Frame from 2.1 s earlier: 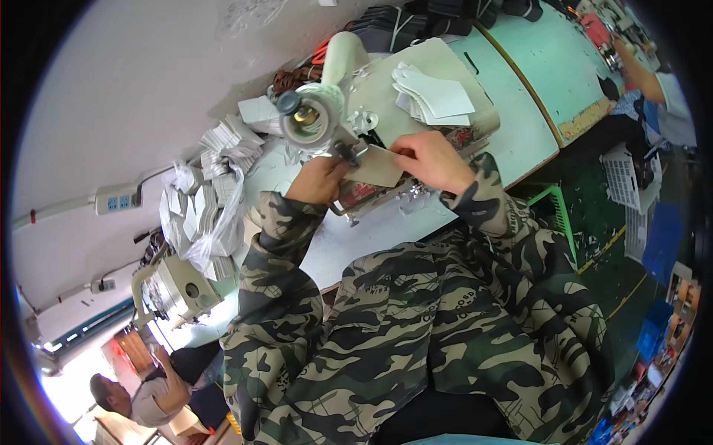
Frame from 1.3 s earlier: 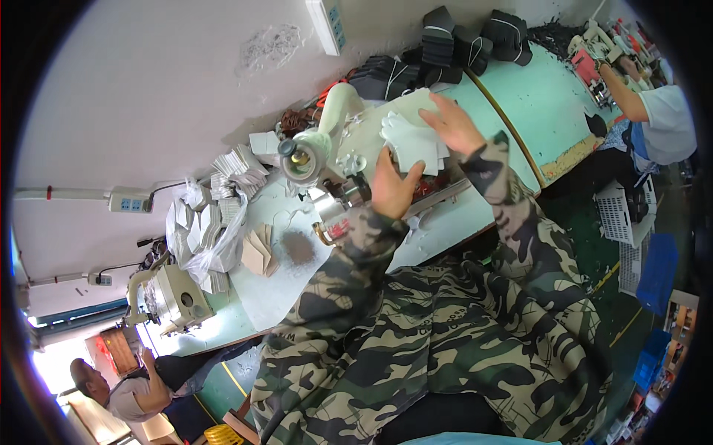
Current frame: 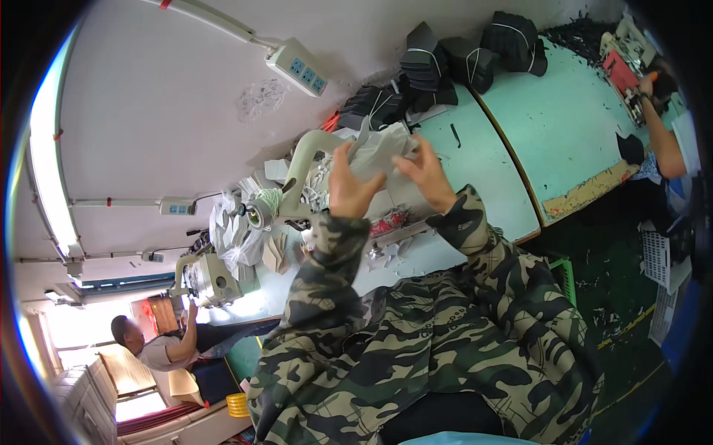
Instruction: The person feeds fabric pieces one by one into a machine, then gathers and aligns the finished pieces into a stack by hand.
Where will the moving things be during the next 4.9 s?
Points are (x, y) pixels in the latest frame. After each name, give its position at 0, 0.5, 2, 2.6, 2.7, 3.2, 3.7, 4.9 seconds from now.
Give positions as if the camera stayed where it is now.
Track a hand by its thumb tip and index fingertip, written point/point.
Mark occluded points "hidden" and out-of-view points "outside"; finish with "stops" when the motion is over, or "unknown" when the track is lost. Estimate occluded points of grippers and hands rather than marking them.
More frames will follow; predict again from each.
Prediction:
stack of white fabric pieces: (380, 154) (336, 191) hidden hidden hidden hidden hidden hidden
stack of beige fabric pieces: (275, 251) (275, 251) (278, 262) (265, 272) (270, 284) (269, 282) (267, 285) (287, 266)
left hand: (379, 174)/(350, 146) (340, 197)/(310, 167) (248, 275)/(246, 271) (235, 288)/(231, 278) (237, 292)/(233, 283) (244, 297)/(233, 278) (237, 284)/(237, 273) (277, 274)/(276, 276)
right hand: (396, 159)/(403, 137) (357, 198)/(344, 170) (245, 280)/(247, 266) (234, 287)/(220, 272) (235, 292)/(224, 276) (247, 297)/(239, 284) (250, 300)/(242, 283) (323, 298)/(325, 289)

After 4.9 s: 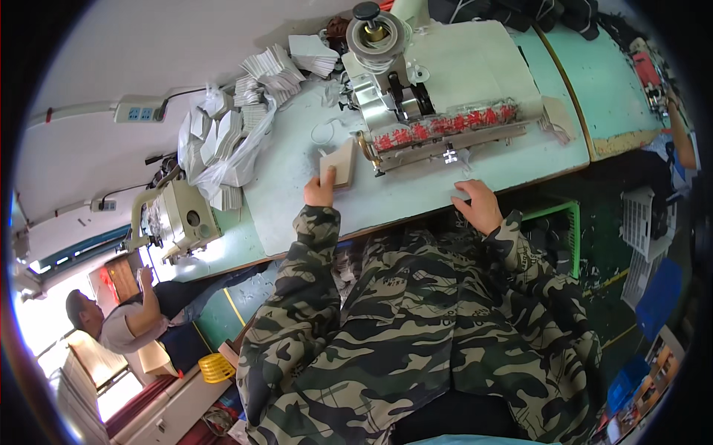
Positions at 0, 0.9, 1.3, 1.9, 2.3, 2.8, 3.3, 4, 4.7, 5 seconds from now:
stack of beige fabric pieces: (339, 165) (336, 135) stops
white fabric piece: hidden hidden (377, 147) (434, 77) (464, 46) (464, 46) (464, 46) (464, 46) hidden hidden
white fabric piece: hidden hidden hidden hidden hidden (377, 137) (401, 123) (433, 100) (470, 51) (470, 51)
left hand: (334, 173)/(324, 179) (319, 134)/(316, 125) (376, 104)/(374, 110) (347, 84)/(341, 79) (334, 116)/(330, 110) (381, 82)/(380, 86) (401, 73)/(391, 77) (357, 130)/(350, 119) (381, 40)/(378, 34) (369, 47)/(366, 41)
right hand: (457, 200)/(460, 186) (403, 127)/(405, 108) (385, 99)/(388, 104) (442, 43)/(438, 36) (436, 110)/(437, 99) (422, 85)/(422, 72) (431, 76)/(425, 55) (462, 65)/(453, 50) (412, 112)/(399, 87) (390, 114)/(382, 90)

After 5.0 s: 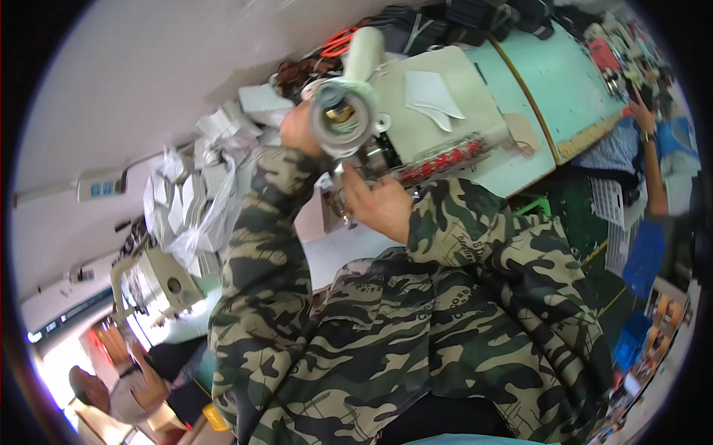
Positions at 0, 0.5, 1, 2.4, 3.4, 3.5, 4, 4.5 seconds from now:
white fabric piece: hidden hidden hidden hidden (369, 179) (372, 174) (397, 95) (439, 83)
left hand: (325, 114)/(320, 105) (319, 111)/(313, 99) (303, 209)/(292, 199) (321, 207)/(311, 201) (370, 162)/(370, 153) (368, 156)/(370, 150) (297, 173)/(291, 171) (314, 200)/(309, 195)
right hand: (362, 200)/(350, 175) (352, 198)/(335, 173) (435, 103)/(441, 84) (446, 121)/(445, 110) (406, 144)/(397, 130) (407, 141)/(399, 124) (418, 98)/(413, 90) (415, 188)/(415, 175)

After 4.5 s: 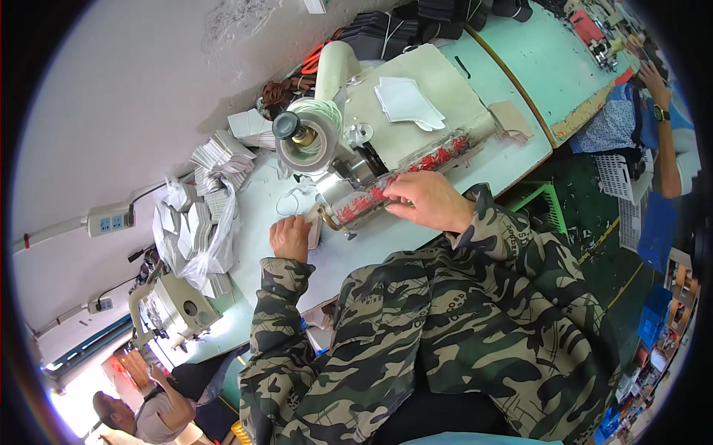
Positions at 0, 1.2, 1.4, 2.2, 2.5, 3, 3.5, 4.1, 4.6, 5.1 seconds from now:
white fabric piece: hidden (385, 75) (406, 101) (406, 101) (406, 101) hidden hidden hidden hidden hidden
white fabric piece: hidden (297, 213) (303, 221) (348, 240) (334, 224) (396, 95) (399, 100) (399, 100) hidden hidden
white fabric piece: hidden hidden hidden hidden hidden hidden hidden (322, 233) (376, 135) (398, 104)
left hand: (307, 224)/(302, 220) (297, 218)/(289, 211) (305, 231)/(298, 216) (341, 234)/(342, 230) (322, 213)/(323, 213) (304, 232)/(298, 228) (311, 239)/(307, 235) (318, 217)/(317, 216) (305, 189)/(299, 184) (308, 246)/(302, 237)
right hand: (393, 210)/(392, 197) (405, 114)/(397, 94) (416, 166)/(418, 153) (356, 224)/(360, 221) (365, 196)/(364, 182) (401, 129)/(396, 118) (394, 115)/(402, 59) (354, 205)/(350, 184) (387, 140)/(374, 124) (389, 147)/(389, 107)

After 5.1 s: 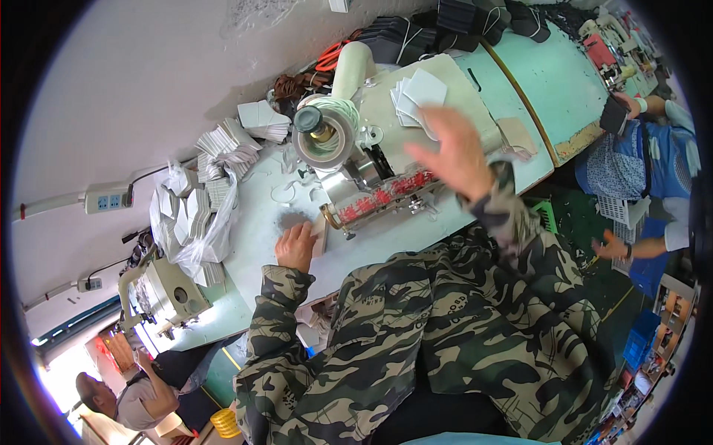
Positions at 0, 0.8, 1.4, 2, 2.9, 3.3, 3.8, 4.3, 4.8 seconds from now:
white fabric piece: hidden (313, 221) (334, 207) (394, 174) (426, 108) (426, 108) hidden hidden hidden
white fabric piece: hidden hidden hidden hidden (332, 226) (389, 176) (420, 116) stops
white fabric piece: hidden hidden hidden hidden hidden hidden (302, 213) (337, 234) (366, 202)
left hand: (313, 238)/(309, 229) (314, 242)/(308, 237) (343, 188)/(339, 186) (340, 189)/(341, 170) (326, 211)/(323, 215) (335, 177)/(337, 176) (301, 228)/(297, 218) (332, 222)/(336, 225) (355, 174)/(354, 166)
right hand: (412, 148)/(417, 109) (391, 223)/(387, 199) (385, 189)/(380, 159) (405, 153)/(400, 134) (378, 195)/(380, 182) (395, 170)/(386, 150) (397, 205)/(394, 191) (386, 197)/(384, 182) (384, 178)/(376, 159)

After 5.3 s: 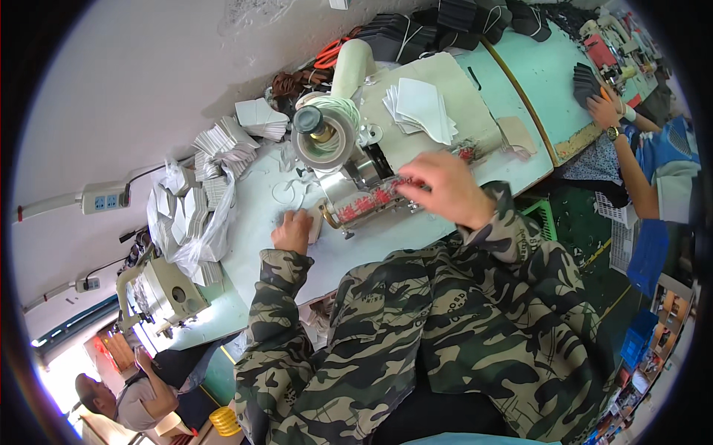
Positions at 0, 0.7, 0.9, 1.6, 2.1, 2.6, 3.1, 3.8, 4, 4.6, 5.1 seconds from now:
white fabric piece: hidden (326, 253) (339, 226) (421, 108) (421, 108) (421, 108) hidden hidden hidden hidden hidden
white fabric piece: hidden hidden hidden hidden (337, 223) (352, 203) (423, 108) (423, 108) (423, 108) (423, 108) hidden
white fabric piece: hidden hidden hidden hidden hidden hidden hidden (341, 247) (348, 235) (386, 170) (421, 109)
left hand: (310, 220)/(304, 215) (321, 236)/(322, 234) (335, 212)/(331, 209) (313, 232)/(307, 223) (335, 220)/(333, 219) (345, 183)/(343, 178) (312, 234)/(308, 232) (334, 236)/(338, 232) (345, 216)/(346, 215) (322, 179)/(318, 182) (311, 233)/(304, 226)
right hand: (407, 189)/(408, 173) (396, 208)/(397, 196) (380, 201)/(378, 188) (434, 142)/(431, 127) (384, 204)/(383, 190) (382, 185)/(374, 159) (420, 168)/(419, 146) (376, 228)/(378, 220) (362, 216)/(366, 216) (399, 169)/(390, 149) (395, 208)/(396, 193)

